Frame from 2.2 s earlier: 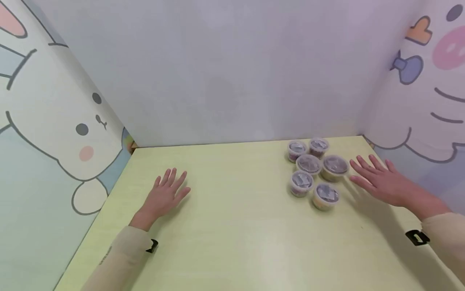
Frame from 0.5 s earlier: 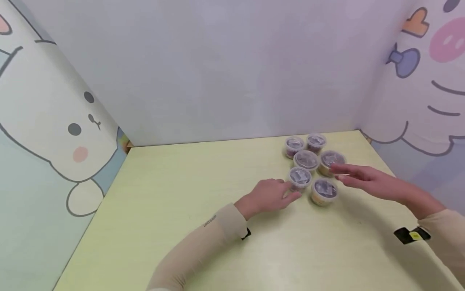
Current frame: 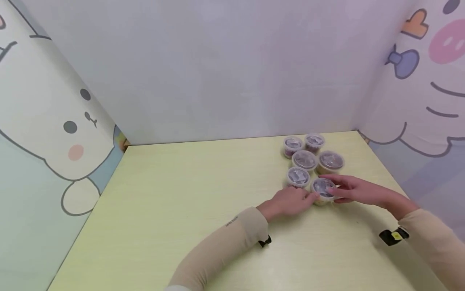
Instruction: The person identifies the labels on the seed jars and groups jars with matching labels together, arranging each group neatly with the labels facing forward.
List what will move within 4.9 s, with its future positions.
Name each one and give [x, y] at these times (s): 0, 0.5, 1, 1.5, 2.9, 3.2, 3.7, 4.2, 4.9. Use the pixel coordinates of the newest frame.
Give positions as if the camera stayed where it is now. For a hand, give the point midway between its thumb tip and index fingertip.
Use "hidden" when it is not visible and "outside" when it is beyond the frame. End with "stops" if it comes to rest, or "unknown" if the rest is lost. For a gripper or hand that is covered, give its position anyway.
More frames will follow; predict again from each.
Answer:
small seed jar with orange label: [323, 191] [324, 192] [324, 193] [318, 186] [263, 159] [262, 158] [261, 157] [251, 157] [247, 158]
left hand: [315, 203] [319, 204] [320, 205] [313, 197] [257, 162] [256, 162] [253, 157] [245, 150] [241, 151]
right hand: [329, 186] [328, 186] [329, 187] [320, 175] [264, 149] [265, 146] [263, 146] [255, 148] [251, 151]

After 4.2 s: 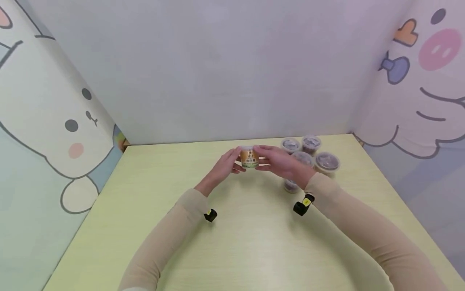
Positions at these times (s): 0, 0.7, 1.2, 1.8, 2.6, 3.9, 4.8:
small seed jar with orange label: [249, 158] [245, 158] [244, 159] [234, 159] [211, 153] [200, 152] [201, 151]
left hand: [243, 150] [239, 151] [239, 152] [228, 155] [205, 148] [192, 148] [193, 148]
right hand: [253, 149] [249, 151] [249, 152] [239, 154] [215, 151] [203, 146] [203, 146]

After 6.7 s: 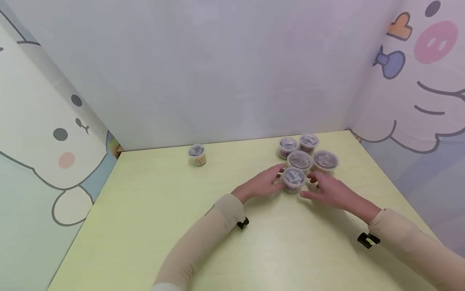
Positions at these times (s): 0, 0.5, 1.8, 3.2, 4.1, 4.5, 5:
small seed jar with purple label: [294, 180] [296, 183] [271, 169] [255, 168] [249, 169] stops
left hand: [288, 174] [295, 181] [268, 172] [251, 174] [248, 171] [246, 172] [243, 174]
right hand: [307, 187] [300, 187] [274, 173] [261, 169] [258, 169] [257, 170] [254, 171]

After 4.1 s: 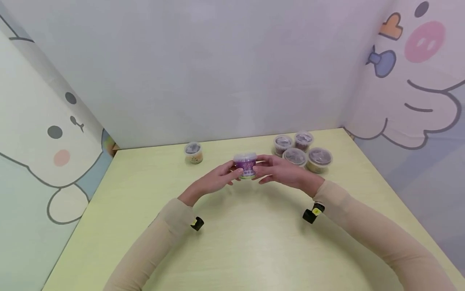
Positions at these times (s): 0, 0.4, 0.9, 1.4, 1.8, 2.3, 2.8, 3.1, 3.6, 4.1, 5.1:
small seed jar with purple label: [245, 166] [244, 167] [241, 167] [224, 170] [209, 172] [193, 178] [190, 183] stops
left hand: [244, 168] [242, 168] [239, 170] [219, 175] [205, 178] [189, 182] [183, 184] [183, 180] [183, 178] [184, 178] [182, 174]
right hand: [253, 166] [253, 166] [250, 167] [232, 166] [215, 169] [195, 176] [194, 177] [193, 179] [192, 180] [192, 181] [200, 180]

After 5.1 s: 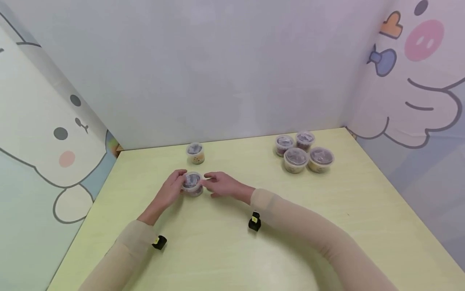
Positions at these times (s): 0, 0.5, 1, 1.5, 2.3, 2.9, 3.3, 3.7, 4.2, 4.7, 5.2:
wide seed jar with yellow label: [295, 160] [295, 160] [295, 160] [297, 160] [297, 160] [297, 160] [296, 159] [283, 156] [260, 157] [247, 163] [243, 164]
left hand: [184, 174] [219, 166] [262, 162] [291, 158] [296, 158] [297, 159] [296, 157] [280, 151] [254, 149] [239, 155] [236, 159]
right hand: [201, 180] [250, 190] unknown

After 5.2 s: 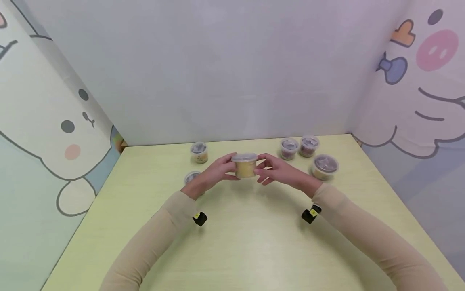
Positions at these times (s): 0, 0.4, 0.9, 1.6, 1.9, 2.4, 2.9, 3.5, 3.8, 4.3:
right hand: [255, 167] [254, 169] [253, 168] [253, 167] [253, 167] [253, 165] [255, 160] [251, 160] stops

